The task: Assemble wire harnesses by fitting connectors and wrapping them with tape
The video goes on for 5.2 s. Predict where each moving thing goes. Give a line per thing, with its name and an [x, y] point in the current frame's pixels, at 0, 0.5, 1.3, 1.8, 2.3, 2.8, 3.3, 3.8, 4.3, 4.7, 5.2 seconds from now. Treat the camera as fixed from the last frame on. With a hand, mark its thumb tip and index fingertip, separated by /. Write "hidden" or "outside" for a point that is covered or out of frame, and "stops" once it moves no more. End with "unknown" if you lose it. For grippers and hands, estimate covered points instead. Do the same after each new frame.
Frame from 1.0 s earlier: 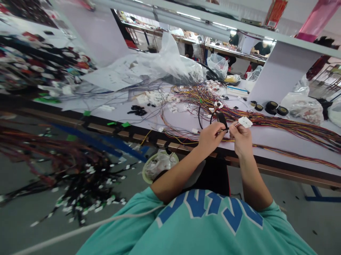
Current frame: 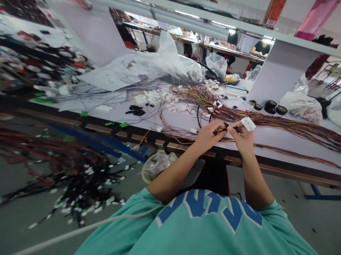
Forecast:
black tape roll: [220, 127] [212, 120] [220, 120] [213, 123] [217, 119] [214, 121] [217, 127] [210, 117] [217, 123] [216, 117] [211, 116]
multicolored wire harness with white connectors: [227, 129] [225, 130] [225, 130] [227, 127] [225, 128] [227, 126] [223, 124] stops
left hand: [224, 132]/[223, 131] [221, 120]/[223, 125] [223, 130]/[221, 132] [222, 136]/[219, 125] [224, 129]/[221, 132] [224, 132]/[221, 124] [223, 123]/[221, 126] [213, 110]/[219, 120] [221, 125]/[218, 125] [217, 122]/[212, 119] [209, 111]/[218, 118]
right hand: [228, 127]/[231, 129] [224, 126]/[225, 129] [222, 127]/[224, 129] [228, 120]/[231, 126] [222, 125]/[224, 127] [230, 118]/[231, 123] [220, 122]/[223, 123] [218, 117]/[223, 120] [222, 119]/[225, 122] [221, 119]/[223, 122] [223, 121]/[226, 122]

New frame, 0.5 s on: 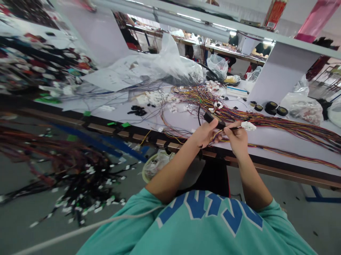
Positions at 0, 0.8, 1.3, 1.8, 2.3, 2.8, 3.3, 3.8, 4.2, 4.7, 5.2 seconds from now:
black tape roll: [213, 120] [220, 120] [214, 123] [217, 119] [214, 121] [218, 127] [211, 117] [218, 124] [216, 117] [212, 117] [226, 139]
multicolored wire harness with white connectors: [226, 130] [225, 130] [228, 128] [225, 128] [228, 126] [224, 124] stops
left hand: [222, 120]/[224, 125] [224, 131]/[222, 133] [223, 137]/[220, 126] [225, 129]/[222, 133] [225, 132]/[221, 124] [224, 124]/[222, 127] [214, 111]/[220, 120] [221, 125]/[218, 126] [218, 123]/[212, 120] [210, 112]/[219, 118] [224, 138]/[224, 128]
right hand: [224, 127]/[226, 130] [223, 127]/[225, 130] [229, 121]/[232, 126] [223, 125]/[225, 128] [230, 119]/[231, 124] [221, 123]/[223, 123] [219, 118]/[224, 121] [223, 120]/[225, 122] [221, 120]/[223, 123] [224, 121]/[227, 123] [223, 121]/[228, 123]

